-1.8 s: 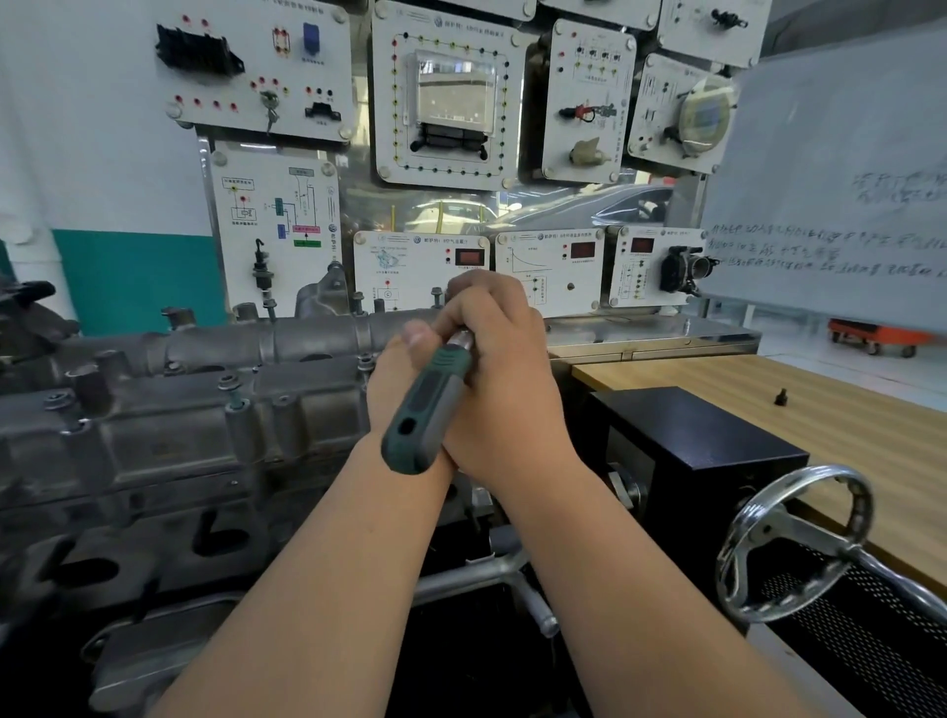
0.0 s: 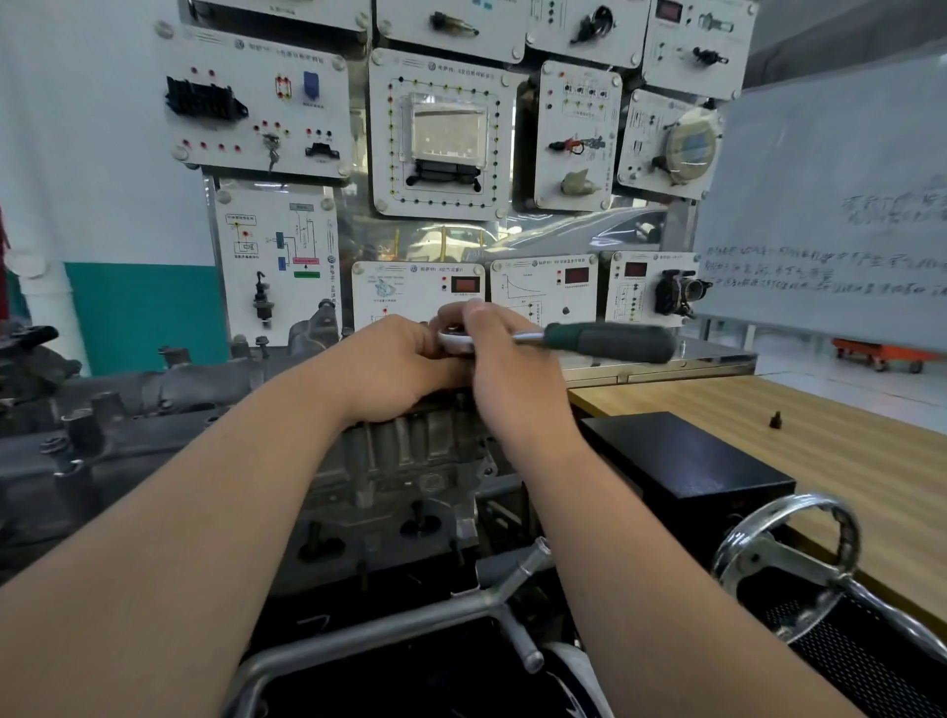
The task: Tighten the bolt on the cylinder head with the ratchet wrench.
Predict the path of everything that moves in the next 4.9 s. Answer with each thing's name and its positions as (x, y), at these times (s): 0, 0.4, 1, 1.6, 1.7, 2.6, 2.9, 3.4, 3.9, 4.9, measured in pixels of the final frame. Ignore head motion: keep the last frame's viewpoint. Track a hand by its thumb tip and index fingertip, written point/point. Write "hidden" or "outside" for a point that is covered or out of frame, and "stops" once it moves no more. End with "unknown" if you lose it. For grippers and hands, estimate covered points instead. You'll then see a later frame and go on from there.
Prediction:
ratchet wrench with green handle: (562, 338) (545, 347) (456, 333) (568, 347) (479, 402) (565, 332) (441, 408) (432, 401) (476, 401) (446, 405)
right hand: (463, 304)/(423, 323) (458, 306)/(445, 303) (453, 359)/(495, 362) (447, 361)/(485, 364) (432, 359)/(475, 375) (449, 362)/(486, 355) (415, 352)/(478, 372) (418, 348)/(479, 369) (433, 362)/(494, 371) (420, 358)/(491, 367)

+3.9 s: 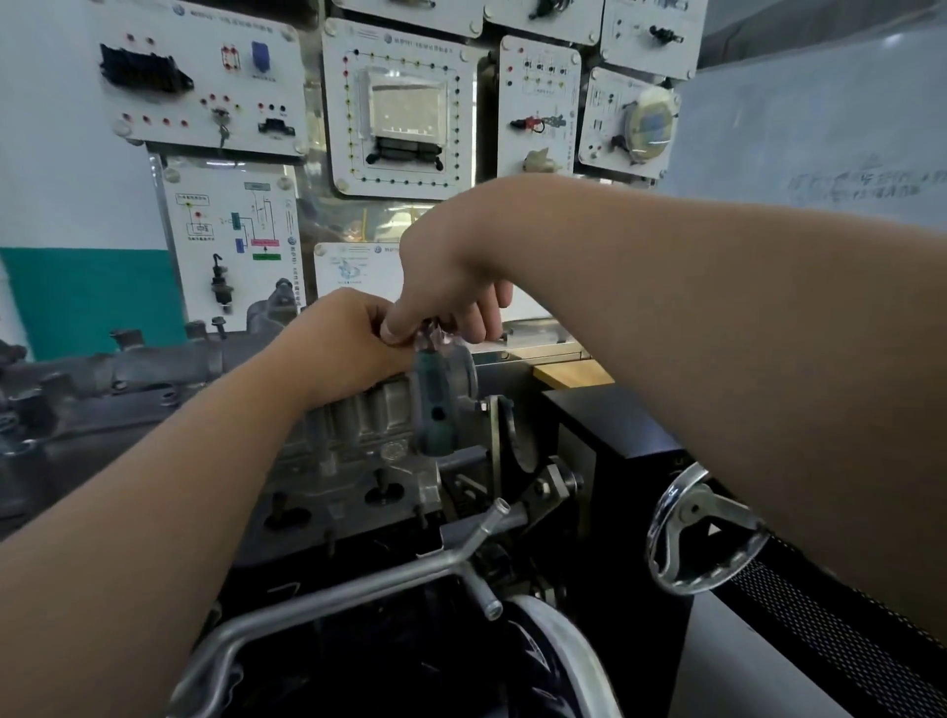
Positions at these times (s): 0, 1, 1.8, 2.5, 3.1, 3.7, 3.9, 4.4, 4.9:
ratchet wrench with green handle: (429, 370) (401, 375) (518, 331) (473, 325) (473, 329) (520, 343) (475, 364) (471, 371) (419, 380)
left hand: (430, 350)/(411, 363) (415, 343)/(405, 364) (436, 325)/(412, 357) (421, 327)/(423, 350) (421, 326)/(417, 367) (411, 336)/(413, 376) (409, 330)/(414, 373) (407, 341)/(401, 387) (423, 343)/(421, 368)
right hand: (387, 334)/(445, 341) (374, 331)/(443, 338) (398, 331)/(464, 330) (412, 341)/(445, 321) (418, 334)/(444, 311) (393, 338)/(453, 336) (389, 342)/(442, 335) (385, 340)/(448, 340) (369, 333)/(435, 343)

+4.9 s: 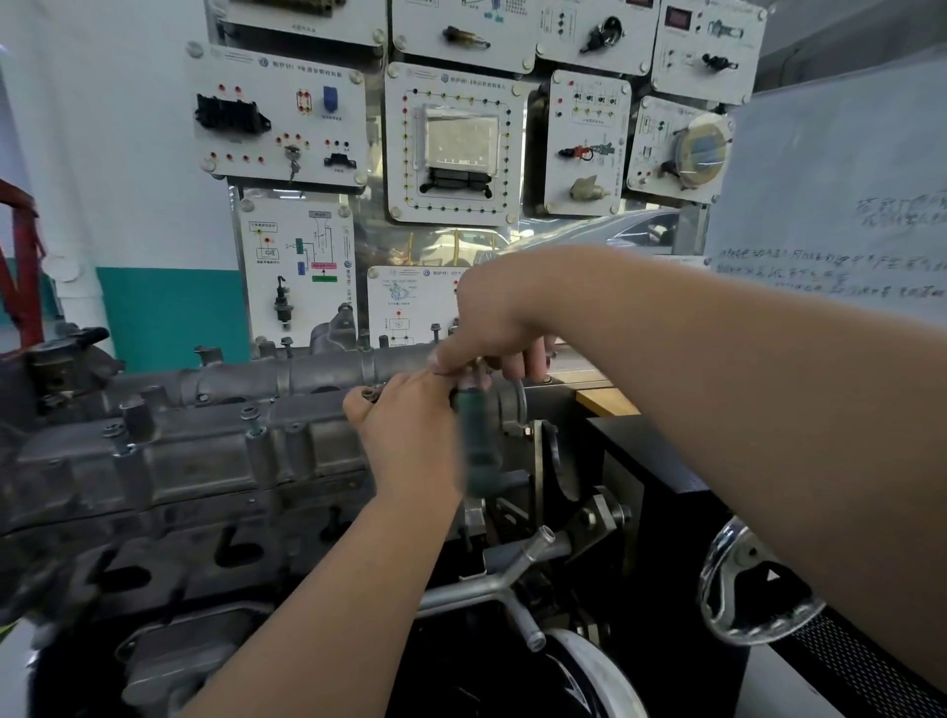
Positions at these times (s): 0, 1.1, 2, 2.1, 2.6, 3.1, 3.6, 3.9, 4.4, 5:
ratchet wrench with green handle: (472, 406) (571, 337) (567, 362) (474, 348) (464, 347) (464, 350) (467, 347) (510, 400) (530, 386) (565, 341)
left hand: (475, 369)/(472, 393) (475, 368)/(467, 387) (473, 364)/(463, 406) (476, 368)/(463, 402) (472, 363)/(462, 394) (472, 354)/(462, 397) (477, 364)/(468, 389) (459, 362)/(453, 401) (467, 362)/(458, 400) (482, 360)/(470, 381)
right hand: (427, 359)/(488, 371) (472, 367)/(501, 356) (458, 376)/(508, 374) (471, 372)/(503, 360) (463, 364)/(498, 360) (463, 362)/(499, 356) (462, 361)/(492, 352) (443, 360)/(484, 373) (446, 361)/(483, 364) (461, 367)/(449, 328)

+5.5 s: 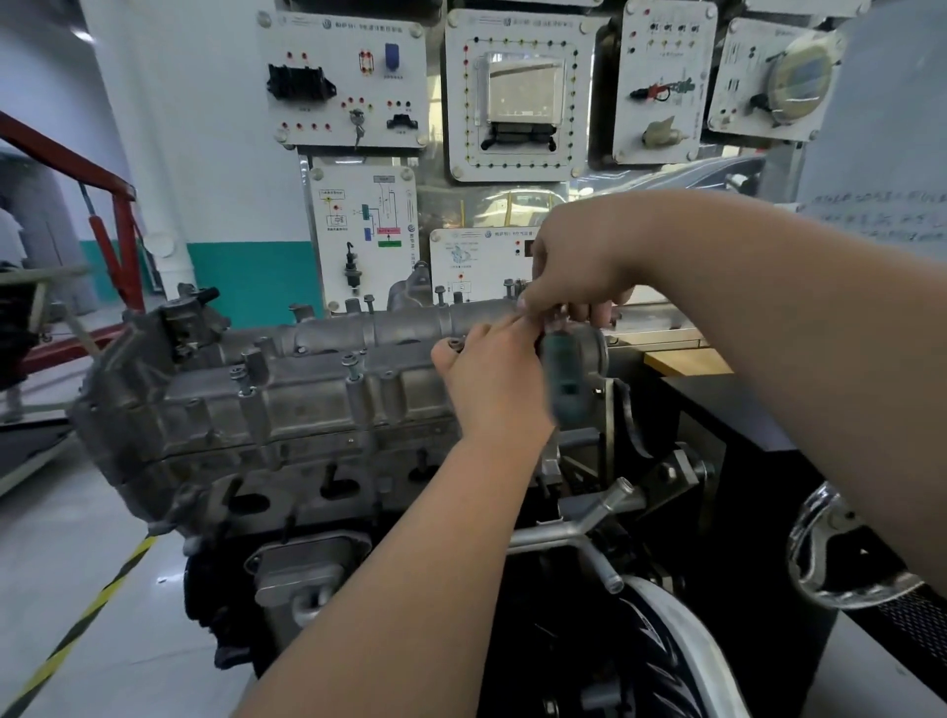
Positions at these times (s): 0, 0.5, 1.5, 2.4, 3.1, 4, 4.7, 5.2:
ratchet wrench with green handle: (559, 352) (527, 353) (594, 342) (643, 315) (461, 279) (387, 373) (499, 349) (521, 344)
left hand: (550, 321)/(546, 341) (558, 316)/(543, 350) (549, 321)/(546, 347) (568, 345)/(549, 344) (469, 347)/(433, 324) (455, 308)/(440, 358) (457, 319)/(459, 342) (464, 320)/(447, 343)
right hand: (520, 303)/(551, 315) (514, 301)/(562, 318) (531, 309)/(573, 325) (546, 309)/(587, 321) (445, 278)/(494, 291) (409, 292)/(451, 309) (418, 292)/(480, 289) (418, 301)/(478, 287)

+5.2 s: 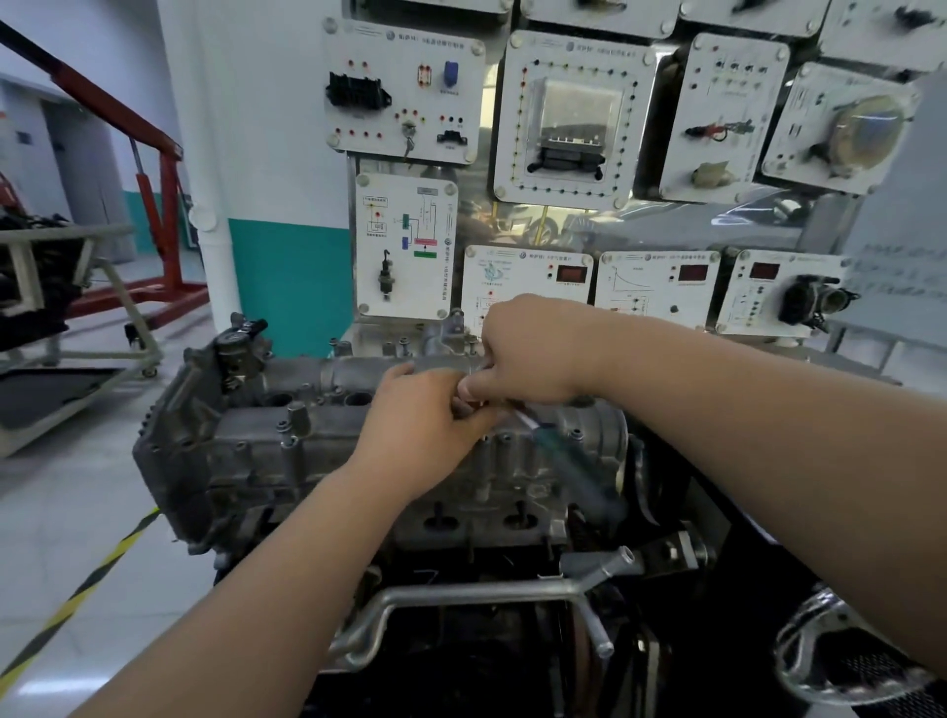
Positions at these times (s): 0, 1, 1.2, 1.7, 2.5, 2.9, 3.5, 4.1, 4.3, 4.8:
ratchet wrench with green handle: (547, 438) (480, 373) (581, 411) (581, 396) (486, 376) (487, 376) (585, 407) (483, 374) (481, 376) (559, 434)
right hand: (456, 380)/(514, 378) (473, 387)/(461, 359) (460, 383)/(505, 390) (466, 392)/(479, 363) (486, 401)/(480, 371) (476, 399)/(491, 375) (466, 394)/(512, 381) (465, 394)/(505, 380) (462, 392)/(495, 379) (456, 386)/(515, 383)

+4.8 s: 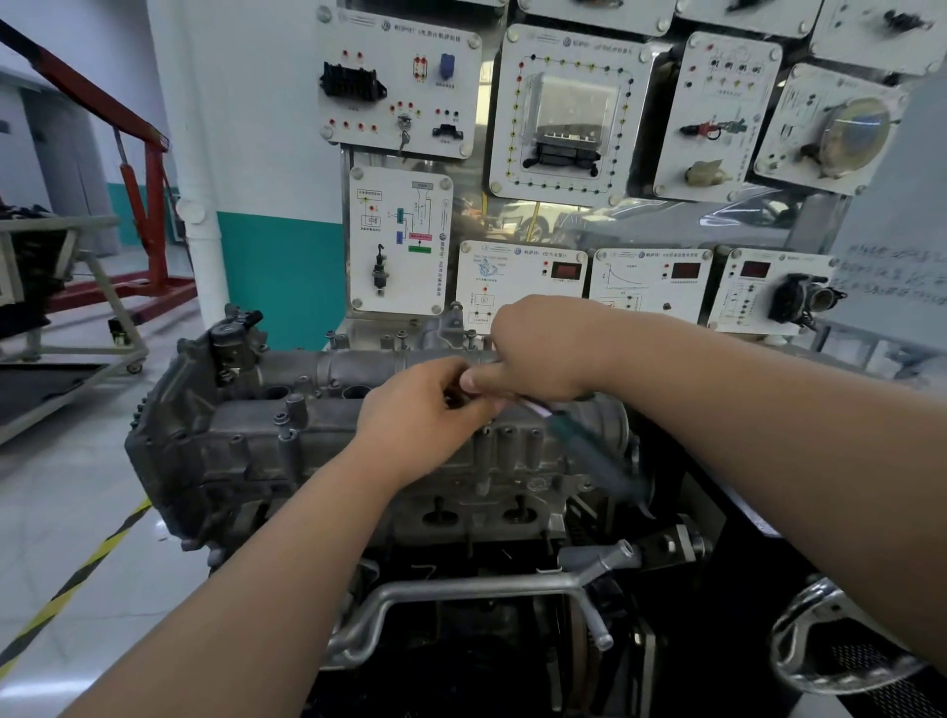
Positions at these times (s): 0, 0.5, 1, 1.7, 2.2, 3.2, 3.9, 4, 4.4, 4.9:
ratchet wrench with green handle: (562, 426) (539, 437) (583, 419) (541, 423) (579, 405) (483, 372) (582, 416) (494, 372) (477, 369) (484, 370)
left hand: (501, 393)/(477, 402) (506, 397)/(478, 404) (493, 393)/(479, 406) (490, 389)/(475, 405) (498, 393)/(487, 410) (496, 393)/(486, 407) (496, 391)/(474, 411) (503, 387)/(481, 413) (482, 390)/(472, 419) (489, 393)/(486, 424)
right hand: (458, 378)/(518, 376) (453, 376)/(515, 372) (462, 386)/(511, 376) (453, 382)/(527, 388) (470, 390)/(521, 388) (479, 389)/(499, 375) (472, 388)/(514, 380) (485, 392)/(492, 373) (461, 387)/(461, 347) (469, 387)/(456, 348)

